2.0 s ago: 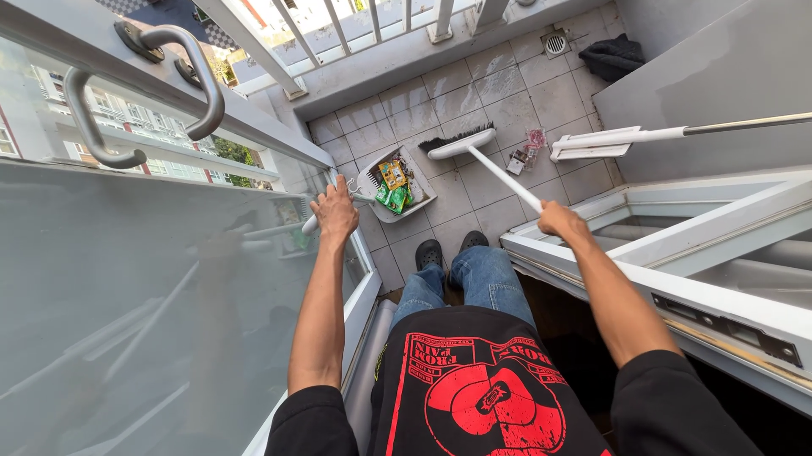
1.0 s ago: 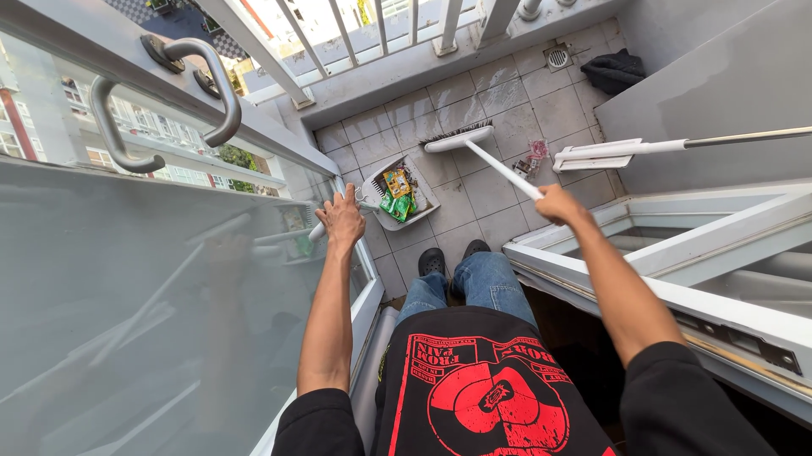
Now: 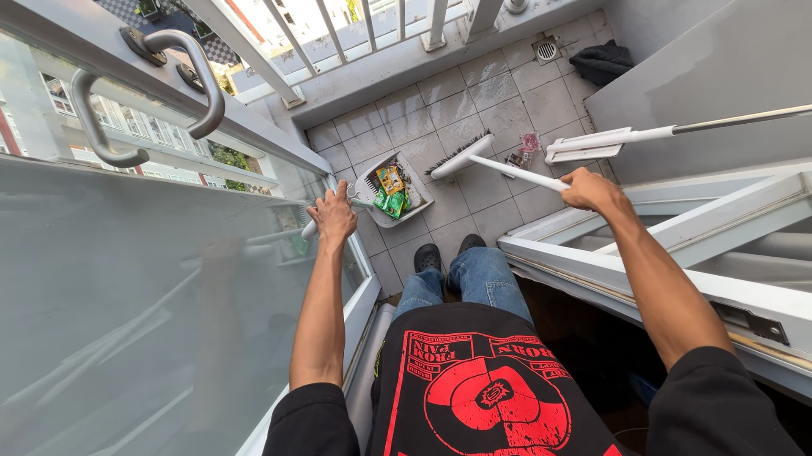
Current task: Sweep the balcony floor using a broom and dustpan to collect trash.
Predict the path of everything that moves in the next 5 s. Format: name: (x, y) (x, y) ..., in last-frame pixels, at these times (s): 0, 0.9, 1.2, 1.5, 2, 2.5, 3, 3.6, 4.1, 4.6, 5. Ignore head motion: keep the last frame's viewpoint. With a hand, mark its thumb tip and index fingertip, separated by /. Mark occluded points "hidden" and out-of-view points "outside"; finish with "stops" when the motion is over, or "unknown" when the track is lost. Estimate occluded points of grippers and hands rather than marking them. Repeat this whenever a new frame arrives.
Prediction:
white broom: (500, 166) (505, 169) (516, 169) (502, 175) (491, 183) (490, 185) (489, 190) (454, 197) (475, 178) (478, 198) (451, 202)
white long-handled dustpan: (391, 191) (390, 191) (396, 187) (398, 185) (398, 183) (401, 180) (408, 178) (408, 176) (404, 181) stops
yellow snack packet: (391, 179) (389, 180) (395, 176) (398, 173) (399, 173) (399, 167) (406, 168) (408, 166) (403, 170) stops
left hand: (349, 208)/(344, 184) (349, 207)/(345, 183) (349, 202)/(348, 180) (350, 196)/(348, 172) (352, 198)/(346, 177) (359, 194)/(362, 175) (384, 169)/(391, 159) (384, 170)/(392, 163) (369, 182)/(376, 173) stops
right hand: (572, 198)/(564, 181) (594, 203)/(577, 181) (592, 205)/(587, 191) (553, 217)/(554, 227) (531, 243)/(540, 244) (534, 263)/(538, 252) (537, 269)/(537, 261) (506, 281)/(510, 279) (535, 251)/(540, 254) (520, 279)/(521, 282) (499, 278)/(504, 274)

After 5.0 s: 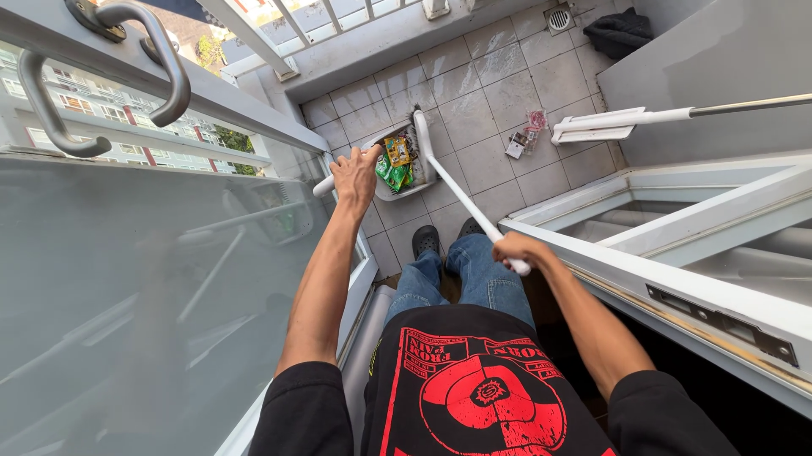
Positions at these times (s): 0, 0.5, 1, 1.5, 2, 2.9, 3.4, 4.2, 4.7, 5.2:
white broom: (450, 182) (465, 152) (467, 187) (433, 200) (451, 170) (426, 189) (444, 146) (409, 158) (434, 147) (404, 169)
white long-handled dustpan: (397, 163) (387, 168) (374, 176) (372, 178) (372, 176) (369, 178) (367, 177) stops
yellow snack packet: (397, 151) (395, 152) (380, 161) (377, 161) (385, 151) (392, 150) (381, 151) (380, 152) (373, 154) (361, 159)
left hand: (364, 167)/(371, 155) (338, 164)/(348, 149) (330, 164)/(337, 154) (331, 166)/(339, 157) (326, 172)/(334, 162) (326, 179)/(330, 165) (325, 181)/(327, 169) stops
right hand: (498, 261)/(503, 257) (522, 232)/(524, 232) (512, 264)/(514, 266) (497, 272)/(500, 273) (512, 244)/(516, 243) (498, 260)/(504, 261) (483, 221)/(487, 223) (478, 229)/(481, 229) (479, 226)/(483, 225) (468, 242)/(472, 242)

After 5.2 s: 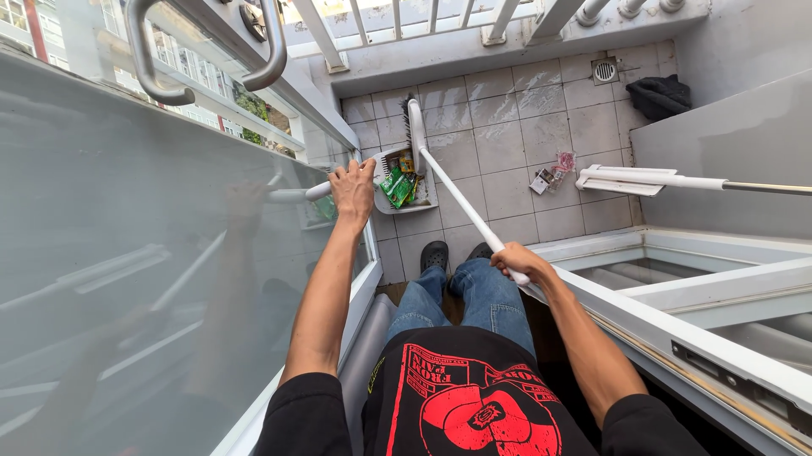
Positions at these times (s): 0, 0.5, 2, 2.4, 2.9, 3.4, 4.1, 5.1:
white broom: (444, 180) (484, 162) (516, 171) (488, 146) (461, 173) (436, 219) (504, 187) (521, 178)
white long-handled dustpan: (402, 180) (406, 176) (410, 182) (416, 189) (426, 239) (434, 278) (459, 269) (422, 191)
yellow snack packet: (406, 162) (414, 158) (420, 164) (423, 169) (426, 219) (435, 257) (462, 249) (424, 173)
left hand: (363, 176)/(367, 163) (365, 175)/(370, 162) (359, 167)/(365, 153) (364, 198)/(365, 184) (384, 277)/(382, 265) (397, 328)/(394, 314) (399, 311)/(399, 298) (377, 234)/(373, 220)
right hand: (492, 264)/(495, 265) (519, 249)/(521, 252) (552, 231)/(560, 248) (539, 192)/(548, 204) (519, 194)/(543, 207) (496, 229)/(503, 230) (573, 206)/(575, 196) (581, 181)/(591, 175)

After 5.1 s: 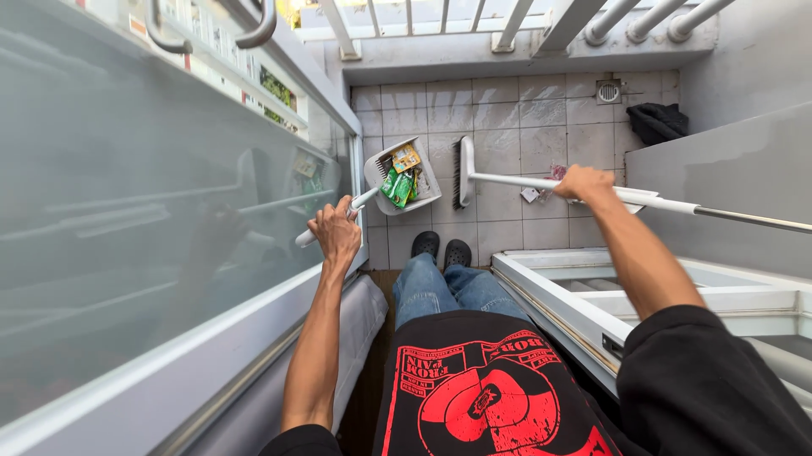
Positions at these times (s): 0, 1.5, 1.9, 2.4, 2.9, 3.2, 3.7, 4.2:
white broom: (504, 179) (587, 164) (577, 171) (553, 179) (526, 183) (526, 180) (544, 188) (518, 190)
white long-handled dustpan: (402, 176) (483, 153) (488, 146) (487, 151) (478, 160) stops
small white cigarette box: (530, 193) (530, 193) (530, 193) (547, 169) (513, 176) stops
pink plastic wrapper: (557, 174) (557, 174) (557, 174) (547, 189) (514, 177) (510, 173) (520, 169) (511, 165)
yellow snack packet: (406, 158) (495, 139) (498, 131) (497, 136) (488, 144) stops
left hand: (353, 212)/(351, 198) (434, 152)/(439, 139) (445, 155)/(450, 136) (448, 154)/(453, 135) (438, 158)/(451, 135) stops
right hand: (560, 188)/(572, 183) (592, 224)/(591, 236) (580, 231)/(571, 239) (545, 229)/(538, 240) (528, 237)/(519, 249) (533, 237)/(523, 250) (553, 242)/(539, 257) (523, 243)/(515, 259)

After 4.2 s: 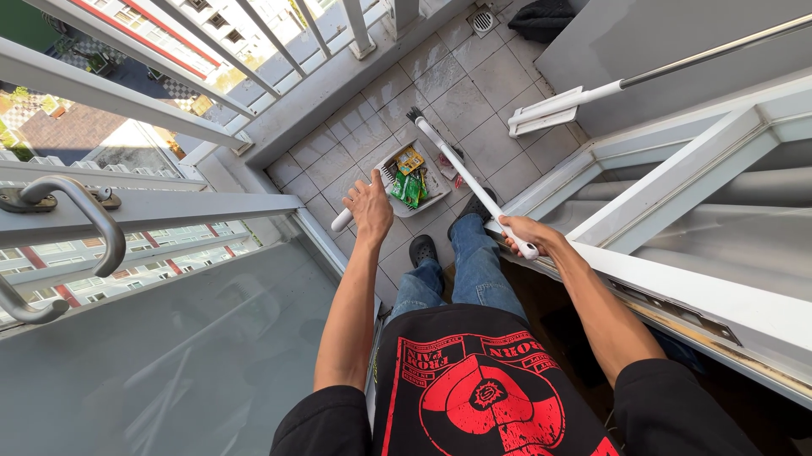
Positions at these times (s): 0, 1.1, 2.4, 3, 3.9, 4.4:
white broom: (466, 175) (485, 139) (492, 182) (496, 168) (497, 172) (502, 159)
pink plastic wrapper: (444, 160) (470, 149) (471, 169) stops
clear and red crumpled wrapper: (459, 182) (479, 194) stops
right hand: (502, 217)/(505, 235) (520, 184)/(527, 204) (504, 231)/(509, 239) (502, 181)/(509, 181) (501, 201)/(515, 193) (521, 166)/(523, 161)

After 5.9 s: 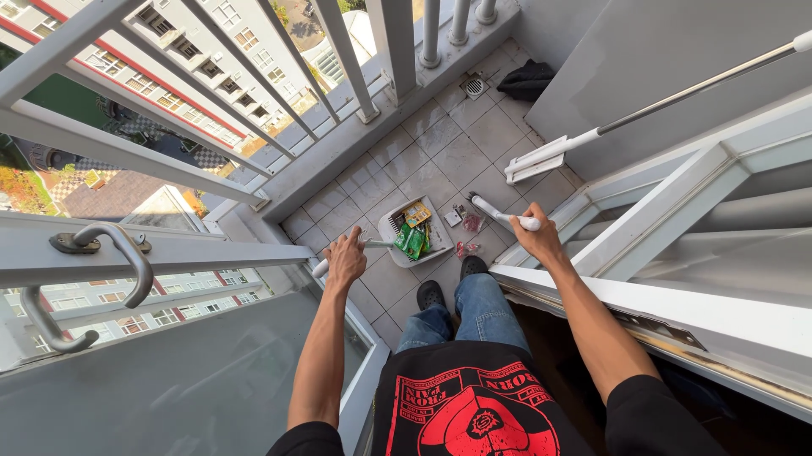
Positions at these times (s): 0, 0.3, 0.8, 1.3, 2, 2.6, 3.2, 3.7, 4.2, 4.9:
white broom: (499, 217) (493, 222) (497, 211) (499, 211) (497, 232) (493, 241) (467, 249) (454, 236) (493, 225) (473, 250)
white long-handled dustpan: (414, 232) (406, 244) (411, 244) (418, 246) (412, 257) (409, 263) stops
pink plastic wrapper: (473, 222) (474, 228) (479, 219) (480, 219) (473, 236) (469, 244) (443, 251) (407, 253) (415, 244) (415, 243)
clear and red crumpled wrapper: (467, 248) (467, 248) (467, 248) (467, 248) (467, 248) (467, 248) (457, 278) (447, 305) stops
yellow snack packet: (417, 214) (411, 228) (416, 225) (420, 226) (415, 239) (412, 245) (411, 243) hidden hidden hidden
left hand: (361, 246)/(361, 232) (356, 249)/(358, 237) (367, 263)/(366, 247) (373, 273)/(371, 254) stops
right hand: (512, 217)/(524, 219) (504, 224)/(516, 222) (509, 211)/(520, 207) (508, 223)/(518, 220) (496, 259)/(505, 247) (497, 260)/(502, 252) (482, 238)/(485, 240) (505, 223)/(501, 227) (536, 211)/(532, 213) (481, 252)/(486, 250)

